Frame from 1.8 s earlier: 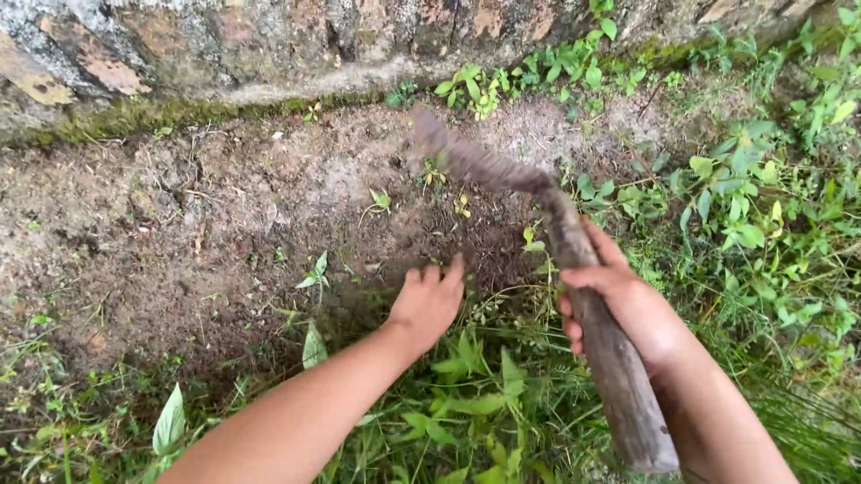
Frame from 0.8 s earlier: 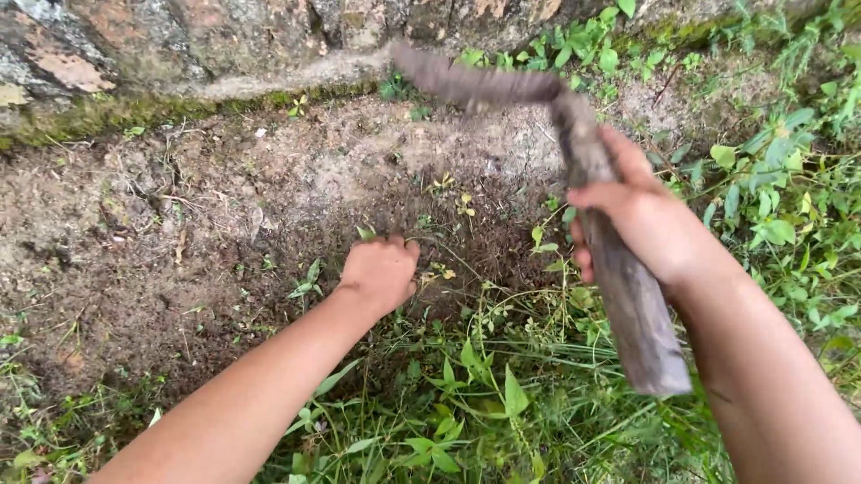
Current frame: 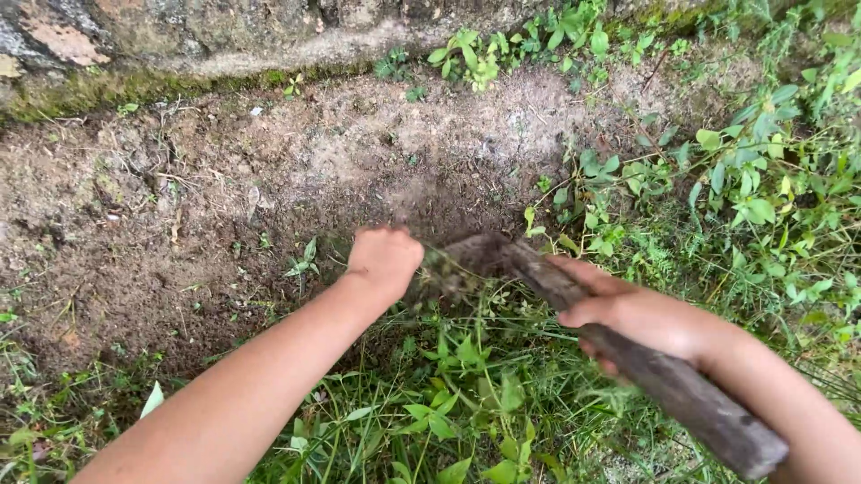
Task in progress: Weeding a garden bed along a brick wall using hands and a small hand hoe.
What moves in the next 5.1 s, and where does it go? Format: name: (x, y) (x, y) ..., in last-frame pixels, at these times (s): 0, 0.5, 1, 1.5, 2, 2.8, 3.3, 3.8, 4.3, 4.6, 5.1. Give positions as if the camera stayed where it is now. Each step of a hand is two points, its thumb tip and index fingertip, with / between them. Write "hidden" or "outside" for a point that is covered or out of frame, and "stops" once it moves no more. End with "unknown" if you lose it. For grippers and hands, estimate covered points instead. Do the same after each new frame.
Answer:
hand hoe with wooden handle: (572, 298) (557, 257) (646, 174) (603, 176) (567, 182) (536, 180) (404, 146) (373, 202) (412, 210) (425, 211) (510, 191)
left hand: (388, 264)/(392, 264) (385, 280)/(385, 284) (407, 271)/(402, 242) (411, 264)/(401, 229) (414, 260)/(399, 228) (397, 261)/(385, 234) (362, 265)/(344, 226) (367, 348)/(347, 327) (376, 348)/(356, 331) (367, 336)/(350, 321) (389, 262)/(378, 259)
right hand: (554, 315)/(550, 257) (541, 277)/(552, 225) (626, 192)/(637, 161) (567, 193)/(598, 173) (517, 201)/(566, 175) (487, 215)/(539, 167) (396, 187)/(418, 123) (370, 234)/(388, 174) (409, 239)/(420, 177) (420, 228)/(435, 173) (505, 223)/(489, 168)

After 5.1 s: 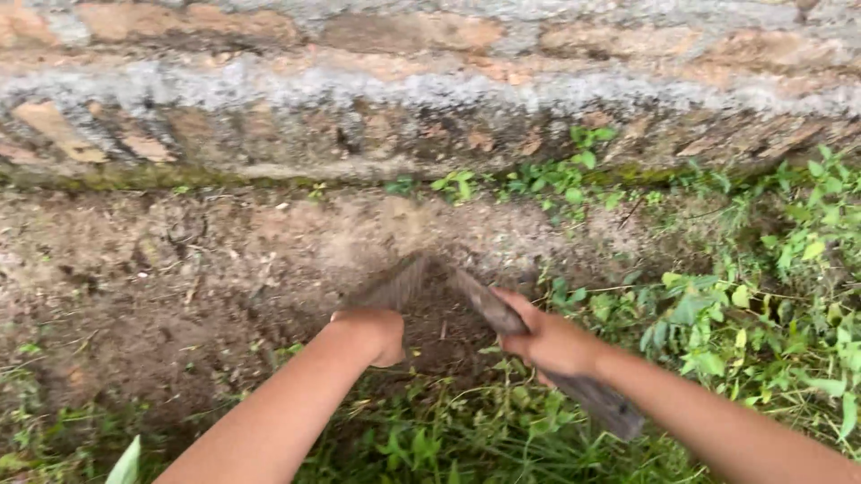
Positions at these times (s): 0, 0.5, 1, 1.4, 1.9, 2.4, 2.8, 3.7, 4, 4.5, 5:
hand hoe with wooden handle: (500, 316) (513, 287) stops
bunch of leafy weeds and grass: (565, 175) (560, 189) (555, 190) (580, 200) (570, 187) (580, 171) (535, 225) (514, 255) (504, 232) (486, 236) (509, 207)
small light-green weed: (456, 184) (456, 184) (456, 184) (456, 184) (456, 184) (456, 184) (430, 189) hidden hidden hidden (337, 367)
left hand: (384, 353)/(377, 345) (443, 251)/(443, 221) (432, 231)/(421, 216) (474, 243)/(500, 212) (482, 230)/(475, 219) (481, 244)/(476, 230) (425, 237)/(413, 220) (405, 248)/(401, 254) (377, 230)/(371, 213) (383, 227)/(379, 239) (403, 251)/(387, 268)
right hand: (494, 340)/(491, 282) (537, 252)/(484, 233) (522, 222)/(525, 227) (517, 263)/(518, 260) (537, 224)/(554, 239) (540, 233)/(526, 219) (487, 295)/(488, 288) (499, 277)/(505, 276) (476, 246)/(457, 233) (481, 266)/(480, 259) (500, 235)/(504, 225)

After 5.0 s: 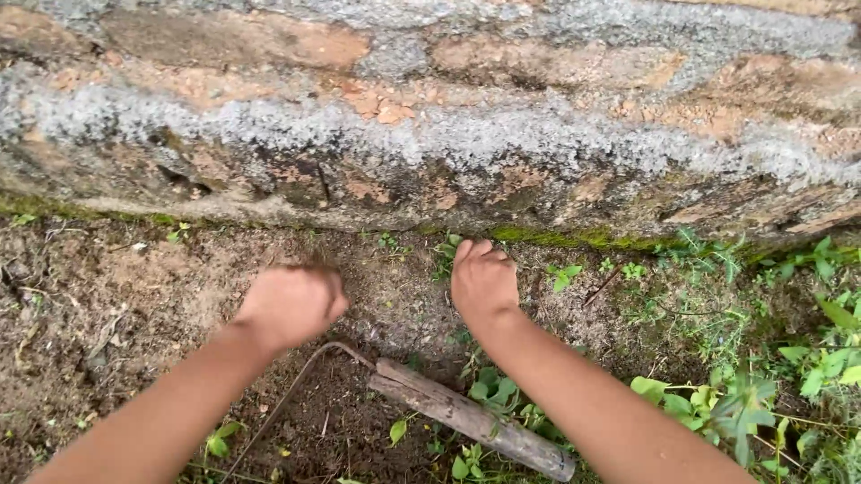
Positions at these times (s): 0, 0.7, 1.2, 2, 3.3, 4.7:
bunch of leafy weeds and grass: (453, 258) (541, 261) (495, 324) (604, 283) (685, 250) (648, 311)
left hand: (335, 287)/(316, 304) (476, 334)/(476, 314) (499, 369)/(470, 384) (489, 275)/(512, 240) (580, 335)/(582, 306) (583, 323)/(589, 279)
right hand: (471, 268)/(480, 255) (562, 273)/(567, 258) (535, 338)/(503, 303) (620, 283)/(624, 250) (660, 278)/(661, 248) (679, 333)/(676, 312)

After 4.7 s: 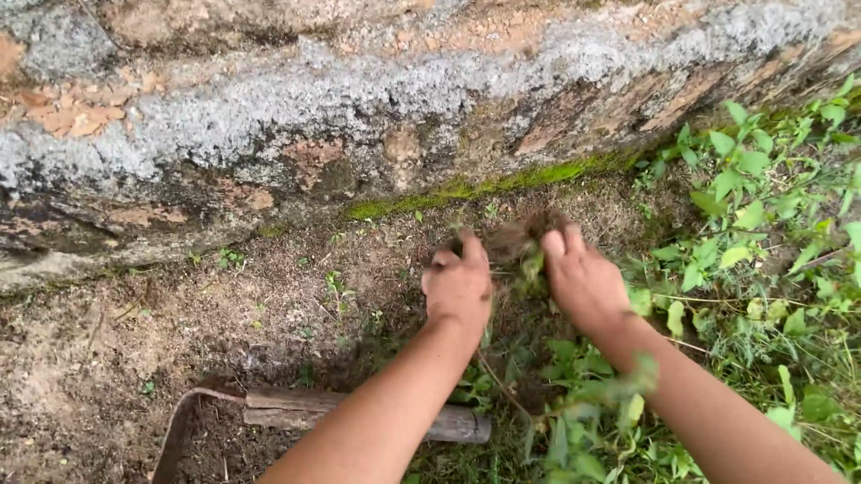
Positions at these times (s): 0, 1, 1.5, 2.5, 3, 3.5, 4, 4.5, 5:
hand hoe with wooden handle: (289, 409) (289, 409) (289, 409) (289, 409) (289, 409) (273, 392) (167, 372) (151, 420) (151, 420)
bunch of leafy weeds and grass: (527, 255) (451, 285) (399, 362) (477, 379) (370, 392) (355, 359) (405, 306) (460, 311) (477, 373)
left hand: (466, 289)/(462, 241) (386, 314)/(379, 315) (397, 403)/(387, 424) (562, 471)/(543, 421) outside/(468, 425) (331, 360)/(297, 397) (229, 357)/(177, 358) (347, 388)/(325, 339) (452, 435)/(468, 429)
right hand: (561, 269)/(551, 249) (484, 292)/(450, 266) (419, 374)/(406, 358) (513, 384)/(477, 357) (407, 384)/(339, 372) (360, 375)/(346, 355) (414, 328)/(424, 323) (431, 324)/(435, 327) (493, 384)/(496, 339)

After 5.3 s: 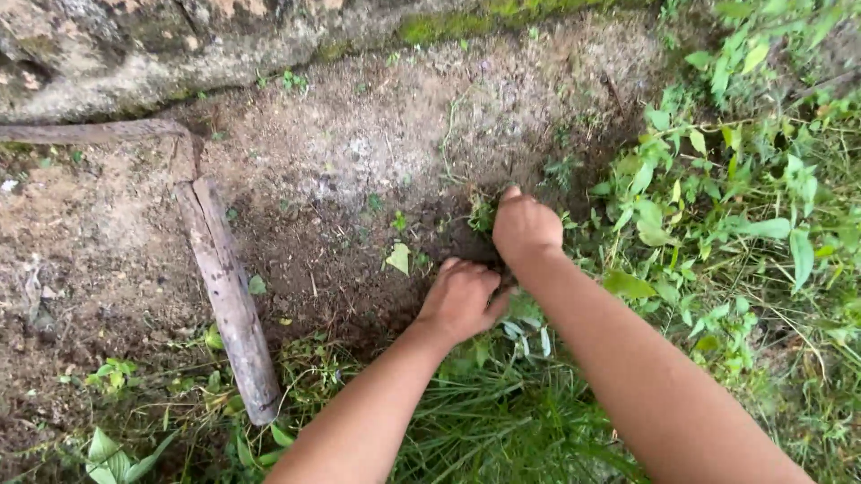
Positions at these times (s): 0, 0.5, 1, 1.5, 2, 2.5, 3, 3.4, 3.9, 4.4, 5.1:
bunch of leafy weeds and grass: (484, 215) (529, 247) (507, 201) (499, 293) (489, 240) (489, 289) (462, 243) (407, 260) (457, 181) (428, 206) (632, 129)
left hand: (504, 296)/(494, 290) (493, 339)/(478, 340) (432, 257)/(428, 247) (460, 320)/(461, 320) (477, 279)/(464, 275) (476, 337)/(464, 347) (385, 266)/(397, 221) (365, 283)/(377, 241) (362, 257)/(349, 239) (400, 276)/(400, 280) (422, 225)/(414, 208)
right hand: (515, 217)/(525, 203) (508, 256)/(515, 243) (544, 198)/(533, 166) (527, 307)/(514, 281) (518, 249)/(528, 232) (504, 290)/(499, 269) (504, 260)/(485, 224) (449, 273)/(407, 253) (465, 182)/(456, 175) (408, 202)/(419, 216) (616, 147)/(651, 149)

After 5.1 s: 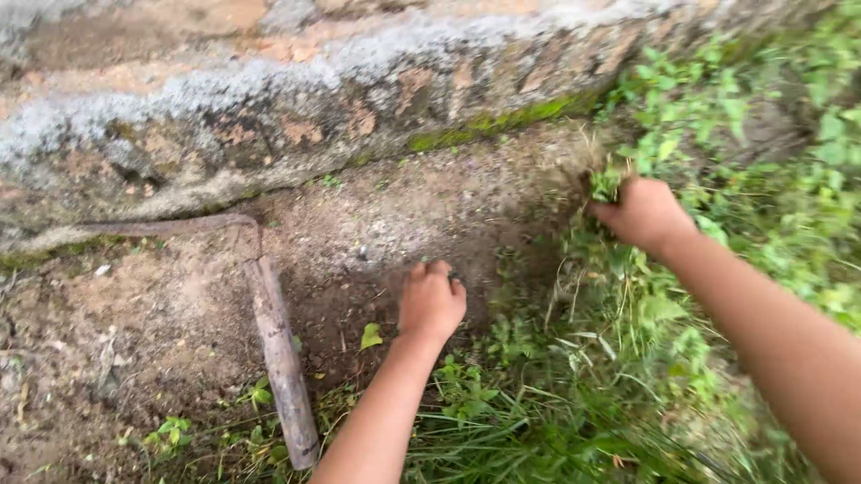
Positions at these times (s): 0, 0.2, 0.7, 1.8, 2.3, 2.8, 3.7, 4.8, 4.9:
bunch of leafy weeds and grass: (601, 195) (637, 185) hidden hidden hidden hidden hidden hidden hidden
tall broad-leaved weed clump: (659, 108) (659, 108) (659, 108) (624, 268) (654, 126) (634, 112) (630, 139) (621, 170) (617, 169)
left hand: (452, 282)/(443, 270) (517, 244)/(503, 233) (549, 241)/(527, 224) (564, 227)/(549, 202) (605, 268)/(604, 279) (558, 171)/(550, 155) (591, 164)/(573, 164) (554, 193)/(560, 204) (566, 188)/(569, 197)
right hand: (592, 209)/(619, 208) (661, 197)/(653, 164) (633, 253)/(605, 224) (594, 187)/(598, 197) (542, 131)/(563, 120) (589, 123)/(588, 139) (618, 134)/(619, 113) (616, 173)/(611, 146) (598, 177)/(588, 155)

